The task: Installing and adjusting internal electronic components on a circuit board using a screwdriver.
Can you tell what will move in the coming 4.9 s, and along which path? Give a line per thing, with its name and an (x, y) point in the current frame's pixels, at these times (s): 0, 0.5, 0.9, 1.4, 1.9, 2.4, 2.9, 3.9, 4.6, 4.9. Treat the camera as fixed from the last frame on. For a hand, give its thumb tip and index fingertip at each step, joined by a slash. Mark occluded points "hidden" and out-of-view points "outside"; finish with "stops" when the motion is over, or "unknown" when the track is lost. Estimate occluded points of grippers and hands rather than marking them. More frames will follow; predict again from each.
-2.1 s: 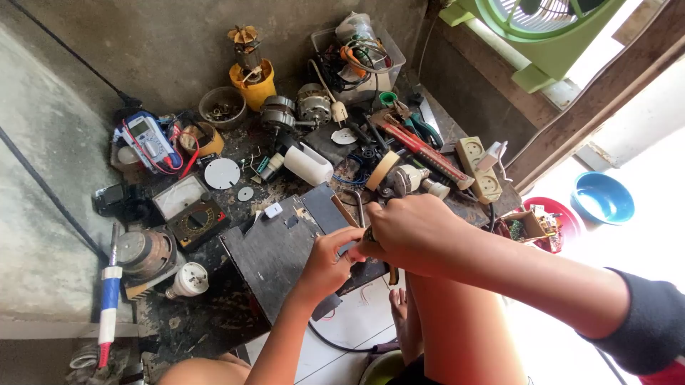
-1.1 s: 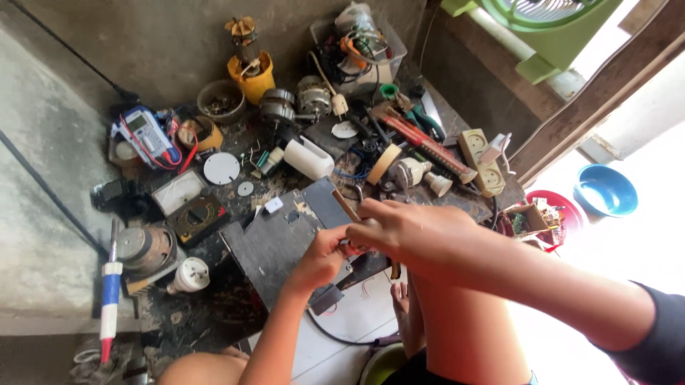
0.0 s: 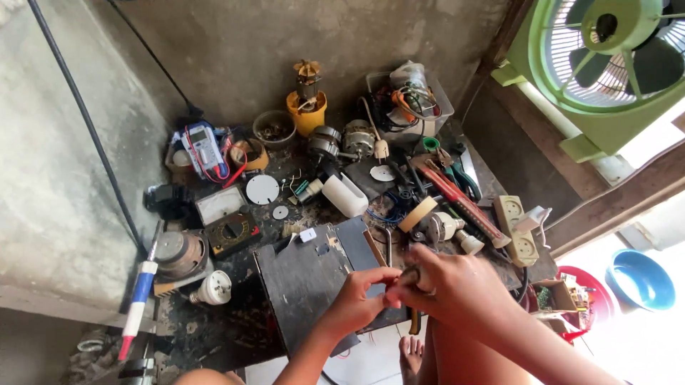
red-handled screwdriver with white cap: (406, 281) (452, 269) (450, 283) (452, 278) (445, 276) (445, 277) (442, 276) (425, 265) stops
left hand: (395, 300)/(407, 285) (377, 312)/(384, 277) (382, 308)/(380, 290) (367, 298)/(376, 288) (366, 297)/(375, 287) (367, 296)/(375, 287) (368, 296)/(376, 286) (406, 283)/(408, 282) stops
right hand: (399, 296)/(416, 268) (457, 278)/(454, 255) (452, 288)/(452, 272) (453, 280)/(456, 268) (449, 278)/(453, 271) (449, 279)/(454, 269) (451, 286)/(444, 268) (439, 258)/(444, 239) (466, 264)/(450, 264) (443, 260)/(456, 245)

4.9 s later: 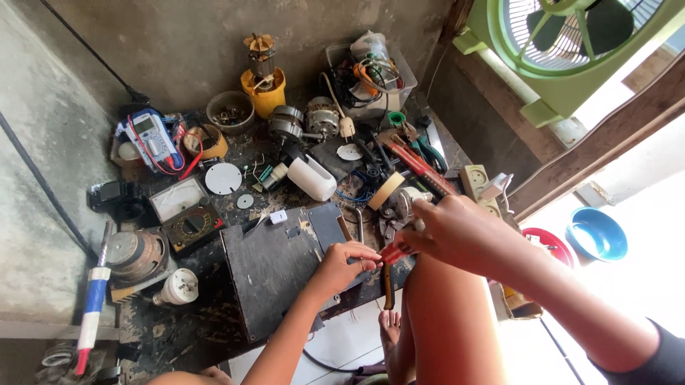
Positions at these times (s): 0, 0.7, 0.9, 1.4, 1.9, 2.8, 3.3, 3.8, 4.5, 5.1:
red-handled screwdriver with white cap: (396, 249) (393, 257) (394, 256) (396, 255) (398, 247) outside outside (430, 374) (443, 273) (419, 262)
left hand: (379, 268)/(379, 261) (375, 266)/(379, 264) (357, 273)/(364, 253) (355, 277)/(359, 262) (356, 277)/(359, 263) outside/(433, 381) unknown
right hand: (408, 240)/(421, 224) (403, 258)/(412, 243) (401, 255)/(421, 243) (413, 246)/(409, 245) (403, 243)/(416, 232) (453, 376)/(442, 373) (442, 378)/(439, 381) (441, 378)/(426, 361) (445, 276)/(450, 265) (419, 261)/(426, 256)

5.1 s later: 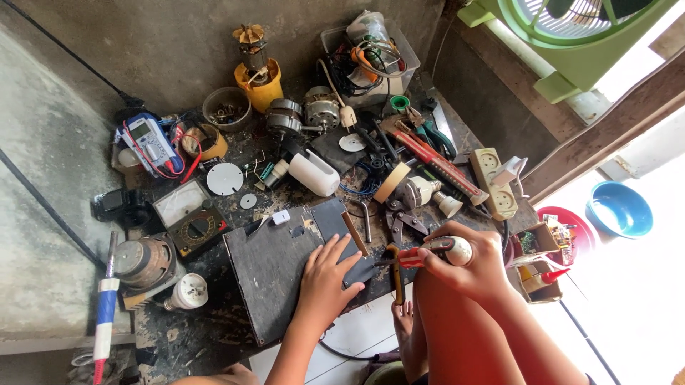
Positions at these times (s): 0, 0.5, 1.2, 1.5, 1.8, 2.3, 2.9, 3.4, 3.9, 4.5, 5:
red-handled screwdriver with white cap: (423, 256) (418, 254) (406, 249) (396, 248) (391, 250) (397, 246) (394, 251) (391, 240) (392, 265) (404, 182) (354, 203)
flat black electronic device casing: (295, 267) (295, 267) (295, 267) (295, 267) (295, 267) (295, 267) (295, 267) (295, 267) (284, 274) (267, 279) (267, 280)
left hand: (359, 286)/(359, 256) (359, 286)/(359, 256) (388, 270)/(385, 252) (392, 262)/(388, 260) (381, 260)/(383, 261) (378, 260)/(386, 254) (387, 259)/(385, 259) (382, 257)/(377, 254) (366, 305)/(346, 245) (301, 322)/(328, 292) (339, 295)/(325, 249)
right hand: (422, 255)/(430, 249) (419, 256)/(427, 248) (419, 271)/(397, 249) (405, 263)/(389, 221) (435, 249)/(408, 239) (421, 245)/(428, 234) (396, 235)/(439, 240) (402, 249)/(399, 223) (368, 272)/(372, 275) (369, 197)/(373, 199) (337, 210)/(346, 210)

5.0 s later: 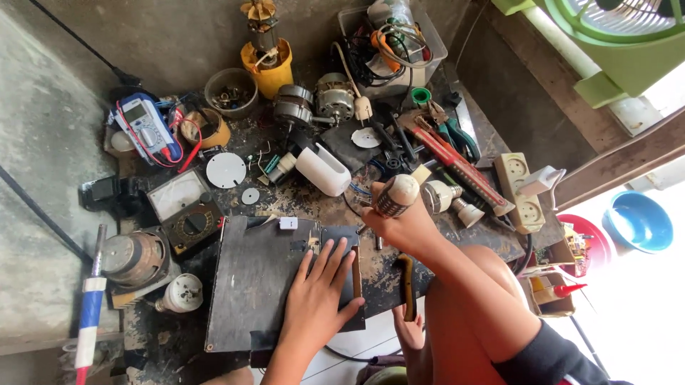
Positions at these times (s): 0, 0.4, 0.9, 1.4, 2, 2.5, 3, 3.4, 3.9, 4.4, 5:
red-handled screwdriver with white cap: (387, 205) (390, 201) (398, 199) (405, 200) (393, 191) (394, 207) (385, 202) (390, 210) stops
left hand: (361, 300)/(349, 251) (360, 298)/(350, 250) (359, 297)/(351, 249) (361, 253)/(355, 224) (374, 222)/(367, 216) (373, 224)/(370, 220) (364, 214)/(365, 228) (364, 220)/(369, 227) (401, 237)/(388, 211) (380, 206)/(375, 217) (413, 220)/(407, 190)
right hand: (368, 213)/(378, 213) (371, 206)/(378, 210) (377, 205)/(383, 212) (378, 206)/(388, 217) (391, 213)/(393, 195) (406, 201)/(411, 183) (413, 221)/(406, 188) (403, 207)/(423, 191) (397, 183)/(435, 200) (417, 209)/(412, 189) (403, 200)/(424, 190)

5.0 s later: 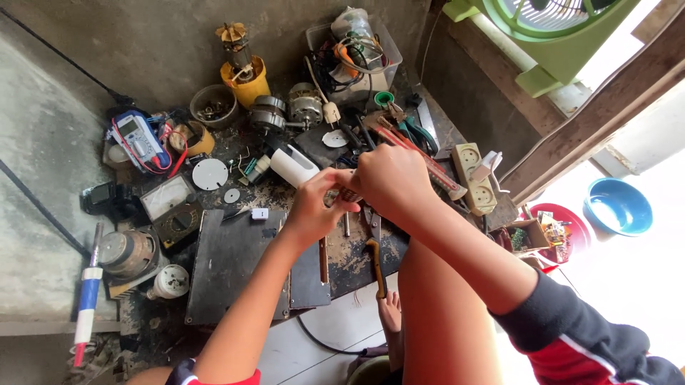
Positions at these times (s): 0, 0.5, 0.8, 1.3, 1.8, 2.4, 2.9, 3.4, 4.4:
left hand: (362, 204)/(357, 178) (348, 200)/(345, 163) (358, 199)/(347, 184) (330, 188)/(345, 185) (344, 196)/(342, 187) (340, 204)/(341, 178) (340, 201)/(342, 200) (360, 209)/(345, 186) (346, 198)/(347, 205)
right hand: (354, 187)/(373, 178) (344, 185)/(362, 168) (347, 181)/(368, 176) (334, 190)/(355, 170) (348, 189)/(358, 171) (341, 191)/(359, 178) (334, 186)/(348, 166) (335, 181)/(365, 175) (342, 197)/(357, 179)

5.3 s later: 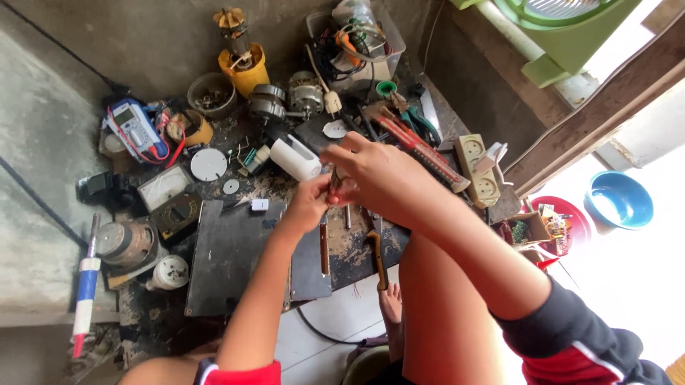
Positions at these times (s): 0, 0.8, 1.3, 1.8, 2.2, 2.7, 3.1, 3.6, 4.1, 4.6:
left hand: (343, 197)/(341, 199) (335, 195)/(340, 184) (349, 193)/(350, 179) (336, 204)/(333, 189) (343, 204)/(327, 192) (334, 206)/(333, 197) (343, 203)/(327, 193) (335, 210)/(330, 203) (348, 209)/(333, 187) (348, 200)/(332, 198)
right hand: (339, 195)/(334, 159) (341, 183)/(337, 166) (353, 176)/(341, 179) (348, 177)/(334, 195) (350, 184)/(317, 163) (359, 181)/(338, 198) (346, 197)/(317, 161) (354, 184)/(332, 197) (333, 196)/(339, 166) (333, 199)/(321, 160)

